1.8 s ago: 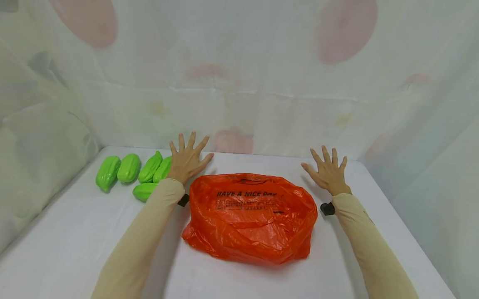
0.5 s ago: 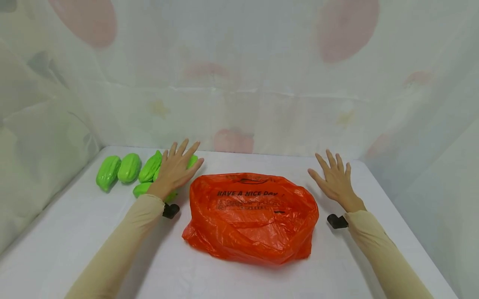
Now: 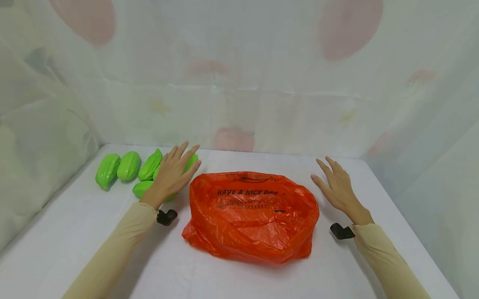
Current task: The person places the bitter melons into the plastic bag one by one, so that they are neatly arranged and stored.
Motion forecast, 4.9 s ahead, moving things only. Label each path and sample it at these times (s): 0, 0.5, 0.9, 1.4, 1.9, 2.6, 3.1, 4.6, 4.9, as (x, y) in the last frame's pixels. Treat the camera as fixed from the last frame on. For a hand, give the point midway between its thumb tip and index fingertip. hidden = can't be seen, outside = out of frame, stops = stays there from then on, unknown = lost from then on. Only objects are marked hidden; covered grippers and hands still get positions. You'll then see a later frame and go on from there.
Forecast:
left hand: (193, 154) (194, 160) (195, 168) (198, 178) (194, 184) (193, 182) (194, 181) (161, 193) (160, 199)
right hand: (311, 169) (309, 175) (307, 181) (298, 197) (297, 201) (298, 207) stops

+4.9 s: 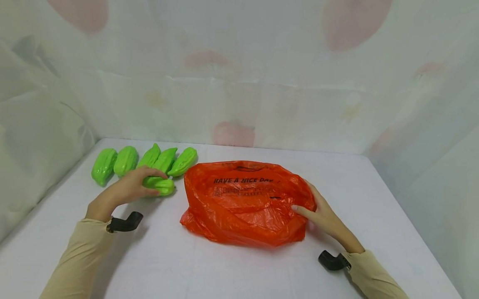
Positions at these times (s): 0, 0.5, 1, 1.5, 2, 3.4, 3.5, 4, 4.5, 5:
green bitter melon: (155, 187) (155, 191) (156, 193) (159, 187) (162, 179) (191, 175) (195, 176) (213, 179) (234, 183) (243, 188)
left hand: (158, 188) (157, 191) (161, 188) (162, 180) (163, 171) (189, 163) (192, 163) (212, 167) (234, 172) (244, 176)

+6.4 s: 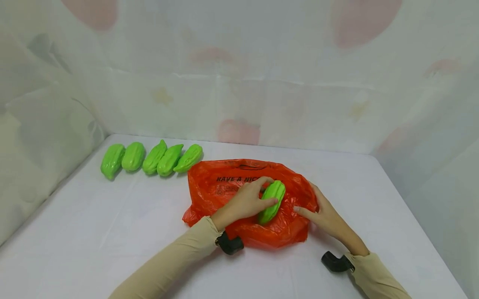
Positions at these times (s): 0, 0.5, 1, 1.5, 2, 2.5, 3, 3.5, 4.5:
green bitter melon: (272, 202) (278, 203) (281, 203) (286, 207) (285, 204) (284, 203) stops
left hand: (272, 191) (277, 191) (279, 192) (281, 200) (278, 202) (277, 202) (273, 199) (270, 193) (254, 169)

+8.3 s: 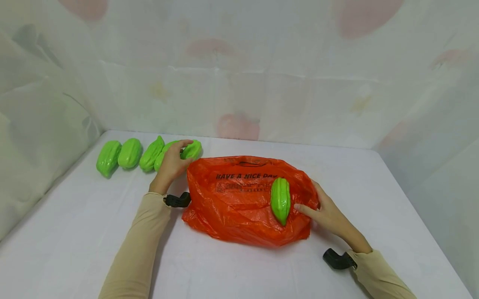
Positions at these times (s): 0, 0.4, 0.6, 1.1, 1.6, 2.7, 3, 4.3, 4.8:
green bitter melon: (189, 153) (189, 152) (190, 153) (191, 154) (191, 154) (187, 141) (190, 138) (217, 145) (235, 154)
left hand: (185, 150) (186, 151) (188, 152) (188, 155) (187, 155) (183, 141) (185, 138) (214, 146) (232, 156)

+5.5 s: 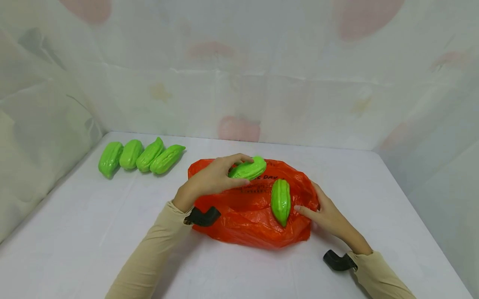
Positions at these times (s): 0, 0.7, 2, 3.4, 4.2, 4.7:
green bitter melon: (248, 170) (256, 183) (267, 198) stops
left hand: (246, 173) (255, 186) (261, 195) (266, 198) (263, 195) (260, 191)

